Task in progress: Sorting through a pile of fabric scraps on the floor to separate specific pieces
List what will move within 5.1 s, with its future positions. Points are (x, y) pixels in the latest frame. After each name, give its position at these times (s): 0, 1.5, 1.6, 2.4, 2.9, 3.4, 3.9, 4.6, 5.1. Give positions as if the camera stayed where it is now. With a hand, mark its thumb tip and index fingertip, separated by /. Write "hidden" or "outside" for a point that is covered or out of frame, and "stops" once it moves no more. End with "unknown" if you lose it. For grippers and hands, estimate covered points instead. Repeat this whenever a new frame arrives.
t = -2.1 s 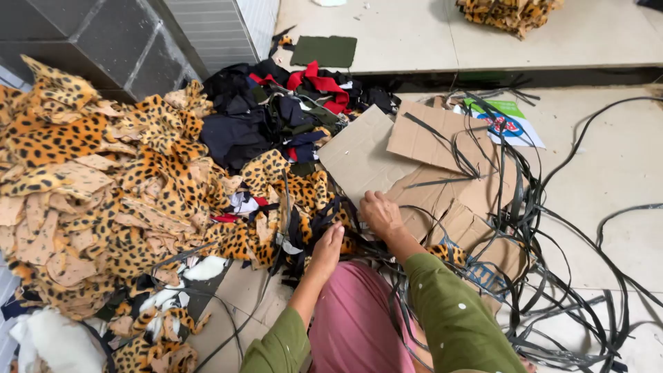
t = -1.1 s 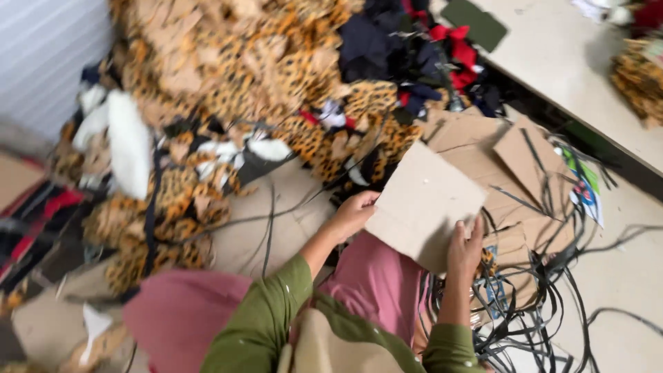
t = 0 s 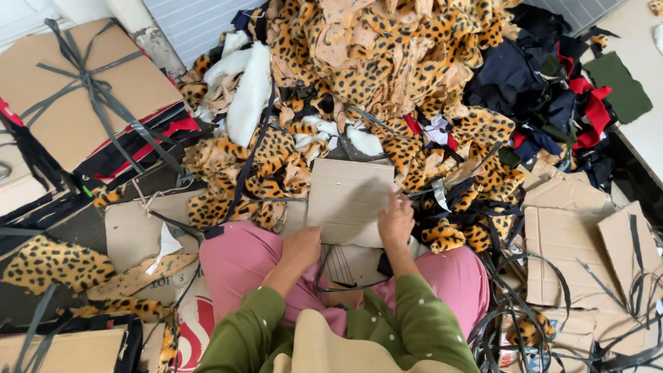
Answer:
square cardboard sheet: (350, 202) (354, 198) (354, 200) (372, 196) stops
bunch of dark fabric scraps: (503, 83) (503, 83) (503, 83) (503, 83) (503, 83) (503, 83) (503, 83) (483, 68) (533, 147)
left hand: (320, 241)/(319, 231) (338, 244)/(340, 221) (342, 245)/(346, 221) (340, 224)/(345, 207) (303, 234)/(308, 214) (301, 238)/(306, 224) (374, 206)/(376, 188) (448, 147)/(454, 117) (506, 173)/(517, 144)
right hand: (381, 212)/(389, 190) (352, 239)/(349, 213) (353, 242)/(351, 216) (361, 263)/(355, 244) (336, 256)/(336, 254) (312, 254)/(329, 260) (394, 220)/(389, 212) (491, 94)/(527, 46) (560, 181)/(603, 150)

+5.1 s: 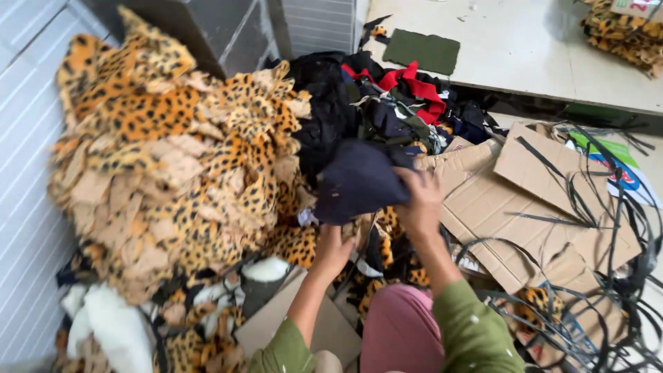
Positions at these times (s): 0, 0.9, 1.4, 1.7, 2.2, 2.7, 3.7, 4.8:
bunch of dark fabric scraps: (360, 183) (379, 251) (382, 244) stops
navy triangular fabric piece: hidden hidden outside outside (268, 368) (264, 357) (278, 348) (285, 348)
left hand: (356, 239)/(341, 206) outside outside outside outside outside outside outside
right hand: (398, 207)/(396, 168) (391, 232)/(387, 226) outside outside/(255, 369) (270, 351)/(277, 338) (266, 325)/(268, 301) outside (261, 331)/(259, 322)

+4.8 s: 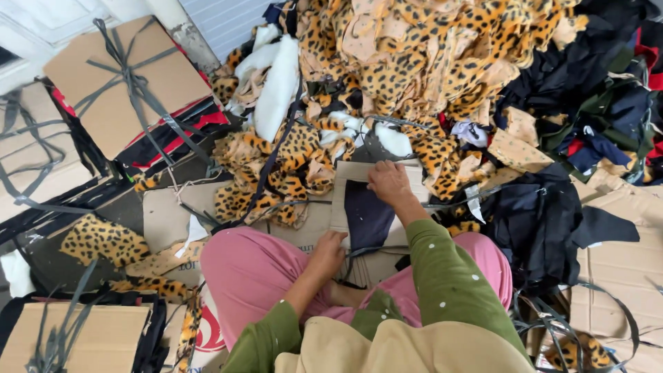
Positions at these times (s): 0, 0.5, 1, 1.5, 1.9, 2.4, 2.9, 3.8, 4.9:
navy triangular fabric piece: (368, 214) (369, 199) (380, 192) (370, 197) (373, 193) (365, 193) (368, 195) (374, 201) (378, 201)
left hand: (344, 249)/(347, 233) (339, 243)/(344, 228) (333, 236)/(336, 222) (339, 245)/(339, 222) (338, 245)/(338, 222) (341, 243)/(340, 221) (344, 246)/(345, 227) (347, 253)/(351, 232) (352, 260)/(360, 244)
right hand: (369, 187)/(374, 180) (380, 183)/(393, 177) (349, 226)/(351, 222) (379, 201)/(377, 193) (352, 215)/(352, 213) (396, 201)/(402, 183) (409, 202)/(406, 186) (398, 190)/(406, 185) (412, 223)/(411, 218)

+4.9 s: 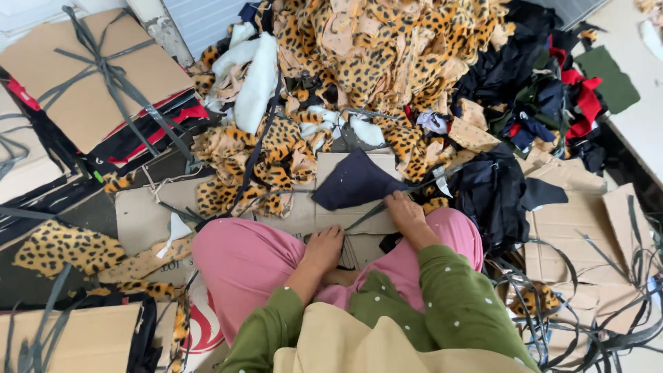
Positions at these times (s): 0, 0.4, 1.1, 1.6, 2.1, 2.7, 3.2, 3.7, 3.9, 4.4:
navy triangular fabric piece: (356, 182) (356, 182) (354, 188) (363, 189) (354, 216) (379, 190) (337, 198) (339, 202) (348, 197) (354, 181)
left hand: (337, 246)/(343, 230) (335, 251)/(339, 248) (331, 233)/(332, 218) (331, 214)/(330, 198) (341, 211)/(343, 204) (357, 185)/(360, 178) (311, 212)/(312, 201) (314, 230)/(319, 213) (310, 232)/(319, 212) (313, 231)/(319, 221)
right hand: (390, 207)/(389, 202) (387, 222)/(388, 222) (371, 171)/(376, 164) (368, 167)/(373, 165) (350, 203)/(347, 198) (398, 215)/(396, 205) (329, 231)/(333, 229) (352, 169)/(357, 168) (370, 164)/(376, 164) (354, 215)/(345, 207)

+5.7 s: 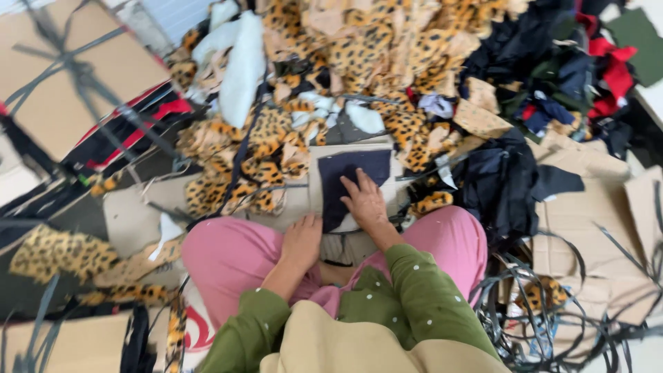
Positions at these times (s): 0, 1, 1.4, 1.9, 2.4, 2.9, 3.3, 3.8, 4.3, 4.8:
short black fabric strip: hidden hidden (500, 240) (398, 235) (408, 223) (347, 257) (319, 248) (314, 219) (316, 234) (304, 233)
long black fabric strip: hidden hidden (524, 259) (472, 248) (405, 238) (359, 243) stops
left hand: (316, 232)/(320, 219) (468, 236)/(473, 216) (473, 234)/(470, 220) (387, 239)/(395, 211) (354, 260)/(355, 241) (340, 239)/(340, 229) (304, 214)/(301, 208) (310, 197)/(310, 190) (308, 229)/(301, 219) (323, 242)/(313, 214)
right hand: (342, 199)/(342, 177) (544, 227)/(552, 228) (443, 252)/(449, 244) (423, 203)/(406, 225) (434, 190)/(439, 199) (344, 245)/(344, 231) (353, 273)/(352, 269) (322, 234)/(326, 217) (331, 234)/(323, 218) (322, 221)/(306, 210)

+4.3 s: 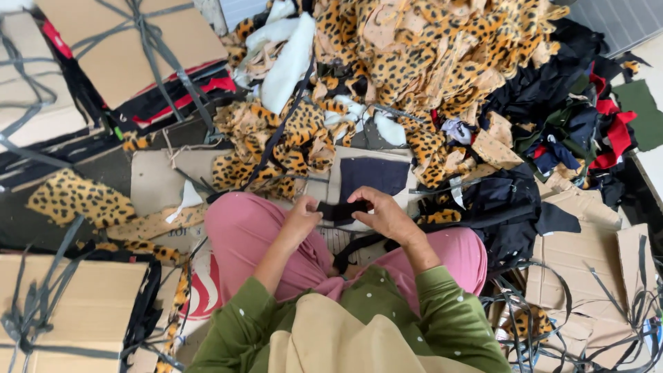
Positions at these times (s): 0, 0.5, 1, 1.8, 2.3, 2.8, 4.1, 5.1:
short black fabric strip: (341, 211) (336, 207) (333, 177) (339, 168) (332, 181) (342, 175) (345, 166) (345, 166)
long black fabric strip: (399, 234) (399, 234) (399, 234) (399, 234) (399, 234) (399, 234) (424, 217) (376, 194)
left hand: (323, 213)/(317, 203) (339, 225)/(334, 199) (328, 215)/(327, 191) (327, 209)/(326, 188) (323, 200)/(318, 175) (325, 202)/(323, 176) (402, 226)/(399, 216) (367, 209)/(367, 193)
right hand: (352, 216)/(348, 199) (344, 204)/(331, 190) (351, 159)/(344, 150) (313, 135)/(317, 132) (343, 181)/(346, 174) (356, 160)/(357, 156) (441, 196)/(439, 184) (383, 166)/(385, 164)

